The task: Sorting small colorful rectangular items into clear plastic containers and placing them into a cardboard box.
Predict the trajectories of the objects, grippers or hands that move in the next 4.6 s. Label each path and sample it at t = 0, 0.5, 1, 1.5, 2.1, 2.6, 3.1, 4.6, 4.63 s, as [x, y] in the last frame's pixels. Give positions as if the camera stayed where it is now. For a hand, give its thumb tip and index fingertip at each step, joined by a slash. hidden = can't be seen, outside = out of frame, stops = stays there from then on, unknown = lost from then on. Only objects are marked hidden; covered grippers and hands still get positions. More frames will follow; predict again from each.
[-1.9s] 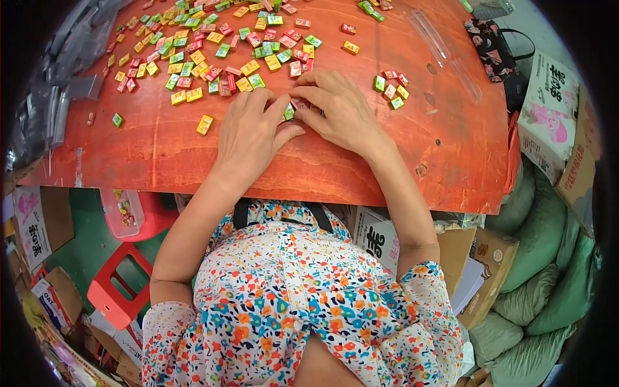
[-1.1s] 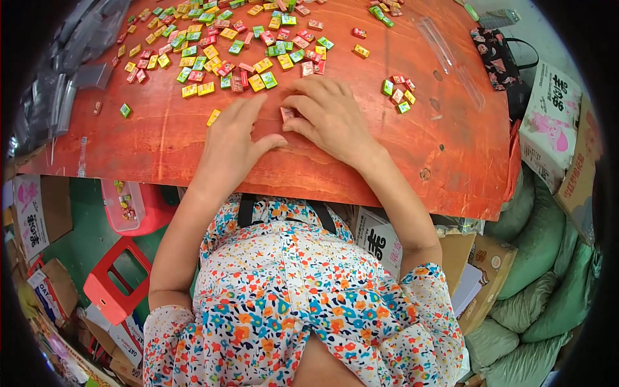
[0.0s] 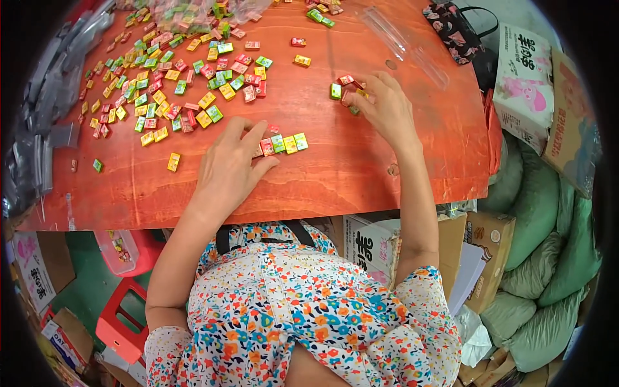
clear plastic container: [385, 31] [385, 31] [385, 31] [385, 31] [385, 31] [385, 31] [386, 37] [354, 144] [355, 145]
clear plastic container: [428, 68] [428, 68] [428, 68] [428, 68] [428, 68] [428, 68] [428, 68] [399, 69] [392, 70]
pink candy: [256, 150] [255, 149] [253, 148] [251, 148] [233, 144] [220, 141] hidden [216, 142] [216, 142]
green candy: [279, 143] [279, 143] [279, 143] [279, 143] [274, 143] [242, 130] stops
yellow candy: [290, 144] [290, 144] [290, 144] [290, 144] [284, 140] [254, 127] stops
green candy: [301, 141] [301, 141] [301, 141] [301, 141] [293, 138] [266, 125] stops
green candy: [355, 107] [355, 107] [355, 107] [329, 130] hidden hidden [290, 121] stops
left hand: [269, 160]/[263, 126] [297, 150]/[289, 135] [289, 150]/[281, 129] [260, 166]/[245, 132] [273, 157]/[269, 136] [236, 147]/[226, 117] [248, 162]/[244, 132] [356, 179]/[364, 139] [357, 179]/[363, 139]
right hand: [353, 90]/[359, 75] [341, 95]/[343, 87] [327, 126]/[339, 114] [331, 132]/[331, 114] [306, 146]/[299, 125] [285, 114]/[287, 89] [382, 49]/[383, 43] [400, 79]/[397, 68] [394, 81]/[390, 70]

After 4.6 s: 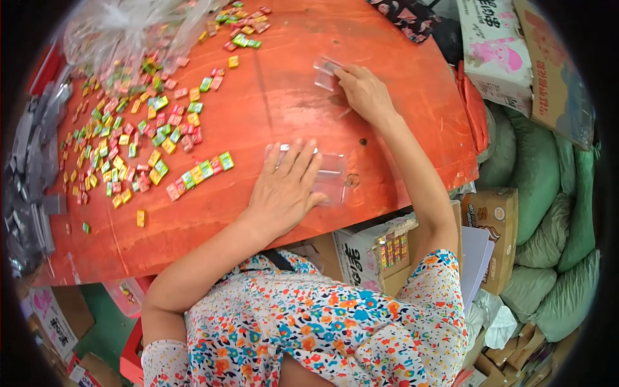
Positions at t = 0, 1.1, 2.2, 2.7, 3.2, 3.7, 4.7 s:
clear plastic container: [337, 72] [306, 112] [312, 110] [301, 109] [297, 113] stops
clear plastic container: [330, 82] [308, 134] stops
green candy: [189, 180] [191, 177] hidden hidden [291, 110] stops
yellow candy: [197, 174] [199, 174] [310, 109] [306, 110] stops
green candy: [206, 169] [209, 170] [320, 112] [316, 113] stops
red candy: [216, 164] hidden [329, 114] [324, 116] [319, 118] stops
pink candy: hidden hidden hidden hidden hidden [200, 202] [186, 195]
left hand: [318, 198]/[315, 154] [196, 186]/[185, 167] [290, 143]/[289, 94] [287, 161]/[272, 102] [181, 196]/[145, 163] [207, 220]/[183, 206] [193, 202]/[179, 188]
right hand: [343, 83]/[336, 71] [222, 171]/[212, 154] [331, 129]/[336, 103] [324, 129]/[329, 98] [193, 185]/[178, 151] [218, 179]/[207, 171] [211, 172]/[191, 161]

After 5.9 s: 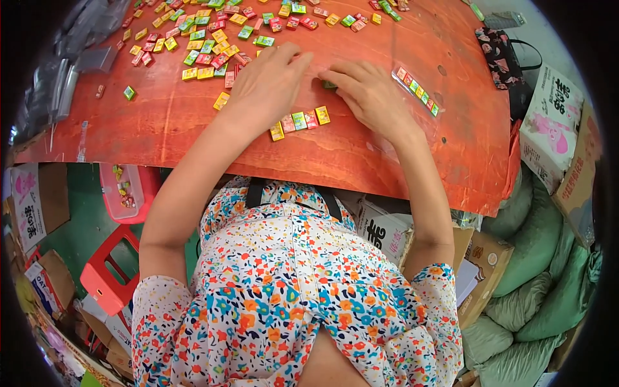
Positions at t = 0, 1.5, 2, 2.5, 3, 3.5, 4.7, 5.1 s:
green candy: [299, 120] [299, 120] [300, 120] [300, 121] [300, 122] [416, 109] [412, 105] [412, 105]
red candy: [310, 119] [310, 119] [313, 119] [312, 122] [311, 125] [421, 115] stops
yellow candy: [322, 115] [322, 115] [324, 114] [363, 115] [398, 117] [427, 121] stops
green candy: [330, 84] [332, 112] [334, 111] hidden hidden hidden [432, 129] [432, 129]
yellow candy: hidden hidden hidden hidden hidden hidden [251, 73] [272, 94]
pink candy: hidden hidden hidden hidden hidden hidden [285, 73] [295, 82]
left hand: [296, 75]/[300, 61] [263, 86]/[253, 67] [275, 139]/[272, 107] [265, 142]/[255, 108] [285, 132]/[280, 113] [402, 106]/[397, 94] [264, 96]/[243, 50] [257, 131]/[239, 83]
right hand: [342, 87]/[327, 73] [352, 119]/[350, 102] [340, 126]/[341, 105] [295, 129]/[287, 99] [318, 133]/[315, 110] [416, 124]/[422, 107] [317, 83]/[318, 48] [287, 117]/[276, 77]

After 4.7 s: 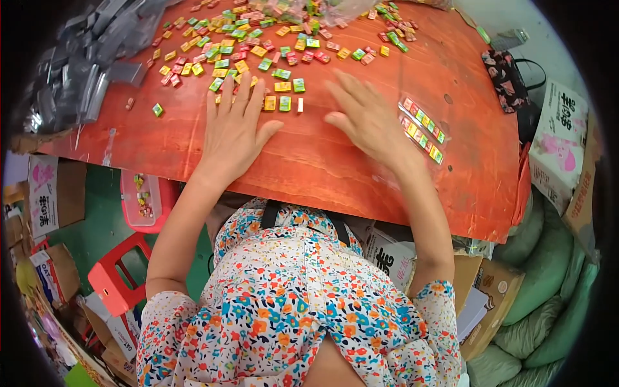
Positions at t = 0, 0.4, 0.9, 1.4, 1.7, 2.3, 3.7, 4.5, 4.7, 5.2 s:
yellow candy: [270, 103] [287, 124] [288, 125] [288, 125] [292, 125] [286, 129] stops
pink candy: [300, 104] [308, 113] [318, 124] [319, 130] stops
red candy: hidden hidden hidden hidden hidden hidden hidden hidden [287, 89] [328, 131]
green candy: hidden [303, 91] [326, 101] stops
pink candy: hidden [279, 98] [279, 98] [279, 98] [279, 98] [288, 96] [356, 94] stops
left hand: [281, 125]/[262, 81] [274, 157]/[258, 112] [273, 119]/[274, 104] [272, 144]/[273, 115] [255, 147]/[251, 121] [264, 130]/[261, 122] [220, 116]/[222, 102] [213, 117]/[217, 106] [257, 120]/[257, 107] [308, 144]/[312, 114]
right hand: [329, 114]/[330, 81] [301, 145]/[292, 108] [324, 134]/[323, 116] [345, 129]/[344, 111] [301, 131]/[298, 112] [288, 101]/[285, 86] [261, 115]/[259, 100] [253, 113]/[248, 102] [291, 101]/[284, 87] [330, 134]/[333, 118]

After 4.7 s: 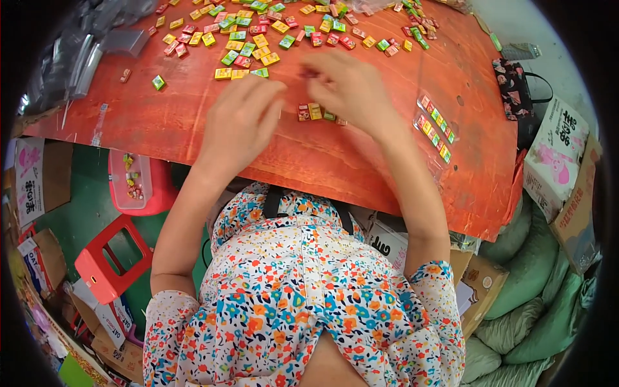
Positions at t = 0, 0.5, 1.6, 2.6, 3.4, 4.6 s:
red candy: [304, 112] [304, 112] [304, 112] [359, 129] [434, 158] hidden
yellow candy: [315, 111] [315, 111] [315, 111] [371, 133] [440, 162] hidden
green candy: [329, 115] [329, 115] [329, 115] [373, 132] [440, 165] hidden
pink candy: [341, 120] [336, 118] [335, 118] [356, 133] [423, 162] hidden
red candy: [309, 71] [346, 119] [345, 120] [361, 137] [427, 167] hidden
green candy: [364, 98] [364, 98] [357, 121] hidden [446, 175] hidden
left hand: [277, 100]/[279, 86] [324, 130]/[333, 100] [277, 120]/[275, 102] [332, 132]/[334, 114] [402, 167]/[419, 140] [294, 130]/[293, 112]
right hand: [313, 83]/[307, 68] [349, 122]/[353, 106] [354, 132]/[356, 105] [362, 145]/[366, 128] [424, 177]/[435, 158] [372, 94]/[367, 73]

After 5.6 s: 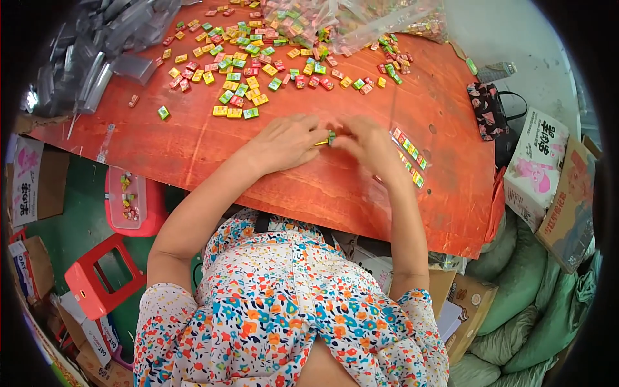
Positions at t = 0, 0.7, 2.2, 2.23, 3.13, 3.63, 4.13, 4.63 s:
yellow candy: [321, 142] [311, 136] [305, 137] [307, 137] [316, 140] stops
pink candy: [353, 122] [353, 122] [337, 136] [337, 136] [343, 142] stops
red candy: hidden [334, 95] [316, 137] [317, 137] [325, 142] stops
red candy: hidden hidden hidden hidden hidden hidden [323, 92] [356, 143]
left hand: [315, 150]/[319, 135] [299, 142]/[296, 131] [304, 146]/[303, 131] [306, 146]/[305, 130] [257, 113]/[256, 103] [242, 97]/[232, 91] [242, 99]/[231, 91] [242, 99]/[227, 94]
right hand: [335, 137]/[340, 121] [332, 102]/[332, 88] [329, 142]/[331, 121] [330, 144]/[331, 123] [296, 96]/[296, 84] [309, 94]/[305, 77] [319, 101]/[317, 84] [353, 151]/[354, 135]

